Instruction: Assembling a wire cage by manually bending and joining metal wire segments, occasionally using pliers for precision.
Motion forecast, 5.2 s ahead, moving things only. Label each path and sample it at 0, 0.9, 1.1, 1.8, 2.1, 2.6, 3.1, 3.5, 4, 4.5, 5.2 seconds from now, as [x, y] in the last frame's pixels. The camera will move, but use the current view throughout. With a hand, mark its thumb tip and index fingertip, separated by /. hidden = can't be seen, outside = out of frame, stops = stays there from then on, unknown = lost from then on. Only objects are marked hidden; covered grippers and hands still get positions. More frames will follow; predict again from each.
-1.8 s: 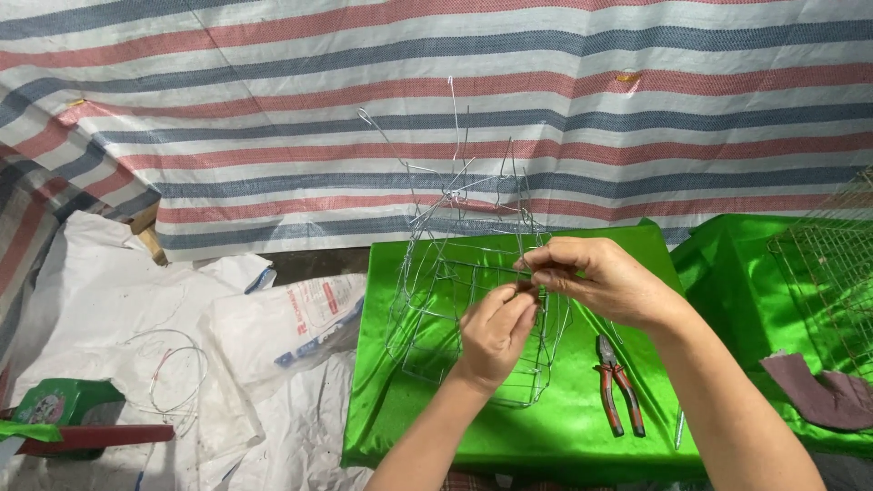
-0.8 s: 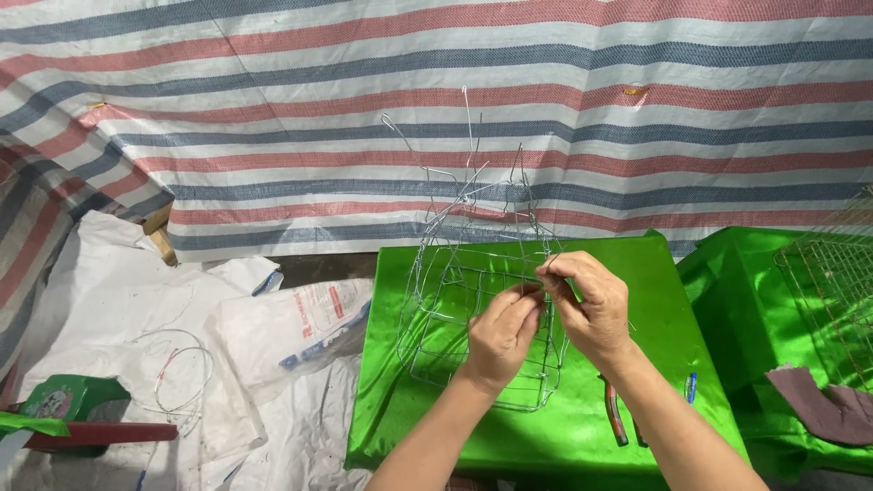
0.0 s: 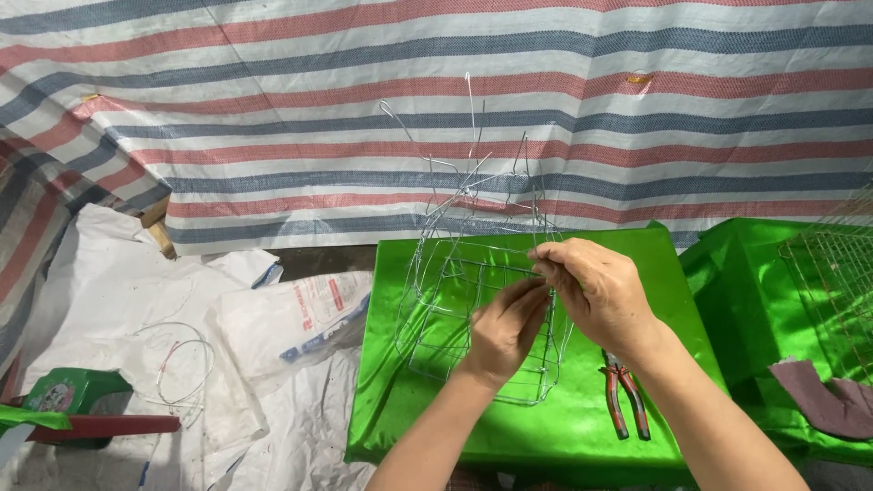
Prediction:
left hand: [548, 298]/[554, 290] [543, 302]/[550, 294] [538, 303]/[543, 293] [523, 320]/[525, 300] [487, 360]/[477, 346] [457, 323]/[440, 294] [468, 297]/[458, 266] [475, 293]/[470, 273] [457, 295]/[457, 276] [480, 289]/[484, 269] [477, 288]/[485, 261]
right hand: [542, 255]/[540, 255] [557, 258]/[547, 238] [581, 288]/[578, 257] [551, 315]/[557, 299] [560, 335]/[570, 321] [535, 385]/[545, 377] [504, 328]/[521, 293] [505, 315]/[521, 284] [520, 317]/[529, 271] [511, 314]/[512, 273] [514, 311]/[516, 270]

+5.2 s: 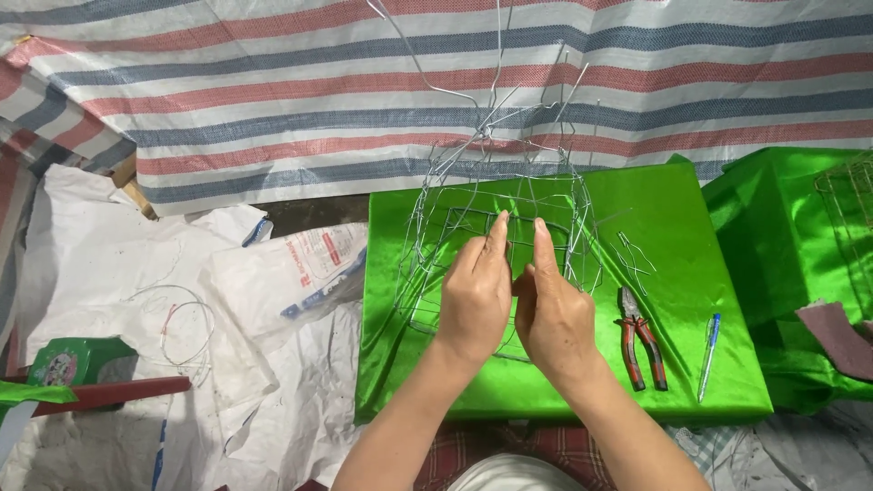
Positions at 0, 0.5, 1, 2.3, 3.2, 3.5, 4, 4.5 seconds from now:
left hand: [494, 250]/[502, 219] [497, 246]/[498, 214] [496, 257]/[491, 228] [445, 285]/[414, 231] [477, 323]/[446, 285] [458, 321]/[444, 290] [444, 313]/[450, 293] [432, 301]/[438, 283]
right hand: [536, 273]/[540, 228] [536, 272]/[543, 221] [534, 278]/[550, 229] [564, 312]/[564, 282] [593, 251]/[586, 227] [593, 261]/[587, 240] stops

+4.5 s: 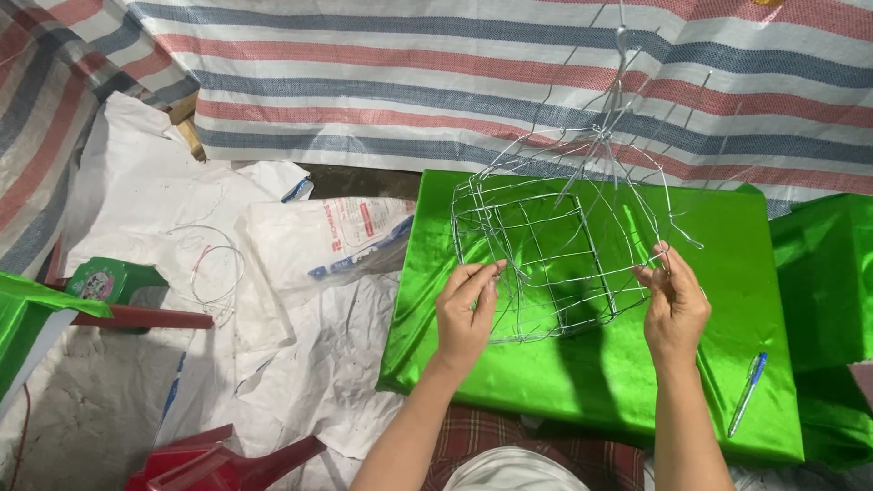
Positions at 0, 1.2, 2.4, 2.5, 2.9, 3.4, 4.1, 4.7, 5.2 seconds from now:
wire cage frame: [562, 235] [543, 236] [549, 233] [552, 232] [549, 235] [554, 228] [559, 203] [556, 210] [550, 221]
left hand: [493, 280]/[502, 264] [519, 330]/[454, 280] [491, 285]/[459, 252] [490, 287]/[452, 257] [494, 310]/[457, 275] [503, 314]/[444, 268] [489, 219]/[458, 186] [477, 195]/[460, 166] [466, 240]/[427, 196]
right hand: [659, 274]/[657, 251] [627, 306]/[630, 276] [603, 332]/[628, 299] [603, 331]/[628, 300] [610, 326]/[636, 299] [612, 326]/[645, 298] [564, 341]/[601, 301] [518, 357]/[539, 318] [613, 355]/[609, 336]

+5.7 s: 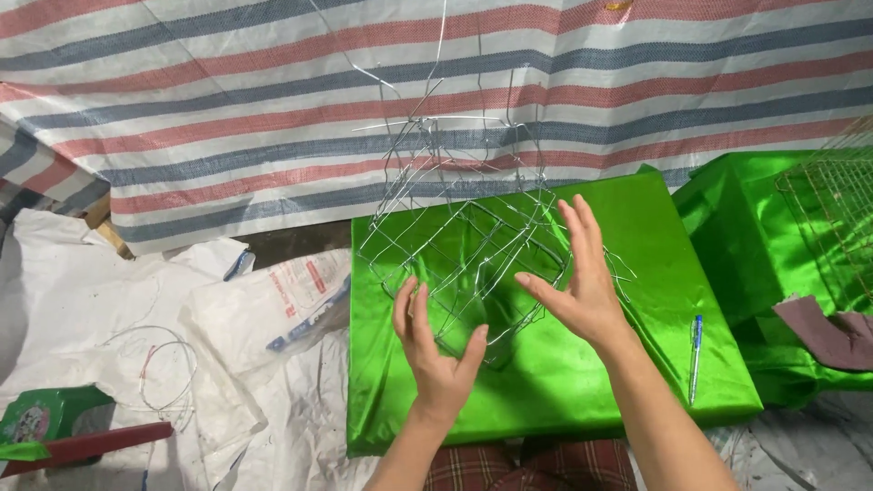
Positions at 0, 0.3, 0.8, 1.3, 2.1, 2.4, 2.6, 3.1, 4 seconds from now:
wire cage frame: [464, 245] [464, 245] [464, 245] [464, 245] [478, 250] [482, 254] [487, 258] [476, 256] [476, 256]
left hand: [481, 324]/[422, 286] [501, 303]/[452, 247] [492, 301]/[459, 248] [337, 173]/[342, 160] [405, 299]/[391, 258] [422, 284]/[408, 252] [424, 290]/[413, 257] [363, 383]/[344, 349] [373, 403]/[356, 370]
right hand: [518, 278]/[560, 202] [518, 281]/[534, 231] [502, 271]/[499, 242] [535, 301]/[580, 268] [558, 222]/[565, 190] [558, 229]/[565, 206] [569, 236]/[574, 209] [622, 285]/[628, 276] [657, 291]/[664, 276]

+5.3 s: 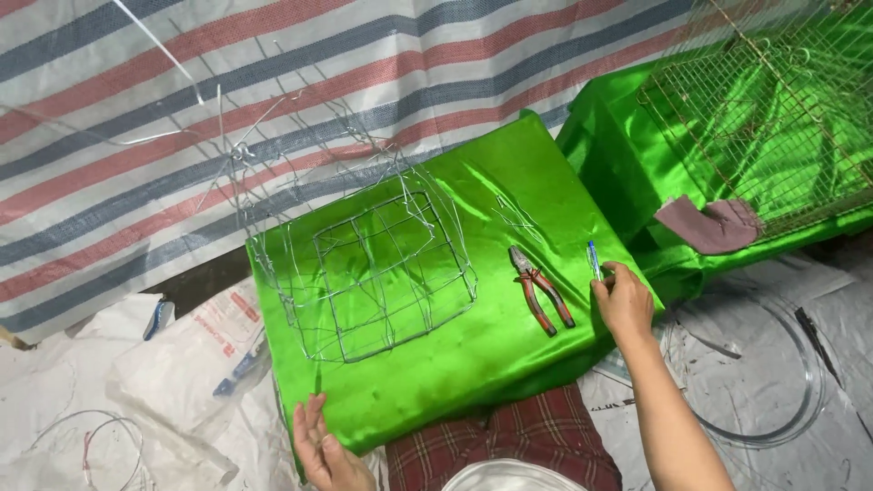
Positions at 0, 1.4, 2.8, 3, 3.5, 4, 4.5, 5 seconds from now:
wire cage frame: [357, 248] [357, 248] [376, 234] [375, 241] [386, 242] [368, 241] stops
blue ballpoint pen: [597, 276] [537, 281] stops
left hand: [327, 438]/[297, 411] [400, 399]/[372, 374] [298, 324]/[294, 275] [296, 329]/[298, 282] [291, 338]/[288, 289] [449, 252]/[391, 201] [458, 232]/[415, 186] [465, 231]/[425, 186]
right hand: [596, 284]/[606, 267] [529, 306]/[545, 286] [521, 248]/[474, 232] [516, 253]/[473, 241] [509, 259]/[487, 243] [486, 205]/[472, 185] [452, 201]/[446, 175] [439, 211]/[427, 201]

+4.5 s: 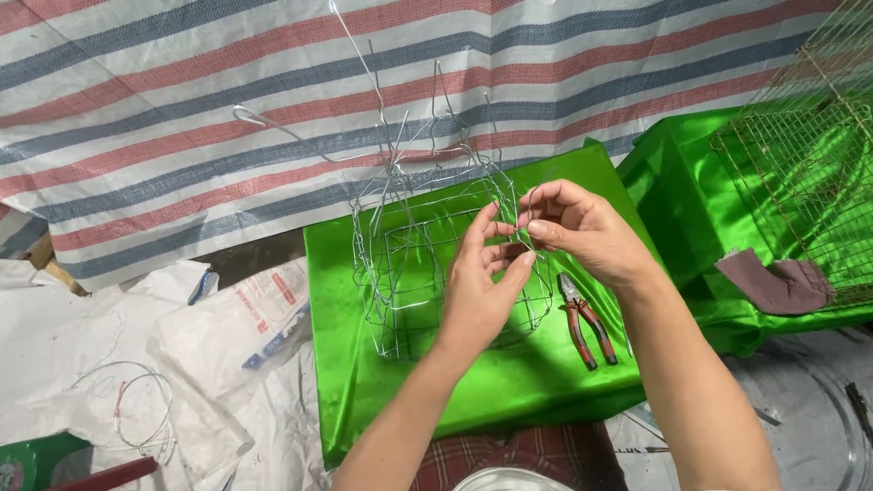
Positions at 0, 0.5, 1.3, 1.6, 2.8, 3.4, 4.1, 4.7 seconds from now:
left hand: [532, 260]/[493, 208] [540, 261]/[502, 209] [504, 281]/[499, 248] [505, 283]/[497, 250] [501, 286]/[501, 264] [503, 293]/[508, 288] [506, 288]/[510, 285] [509, 292]/[514, 285]
right hand: [527, 228]/[524, 202] [514, 236]/[503, 225] [523, 279]/[504, 251] [518, 282]/[503, 256] [523, 256]/[517, 261] [517, 263]/[511, 260] [508, 261]/[509, 263] [522, 256]/[521, 258]

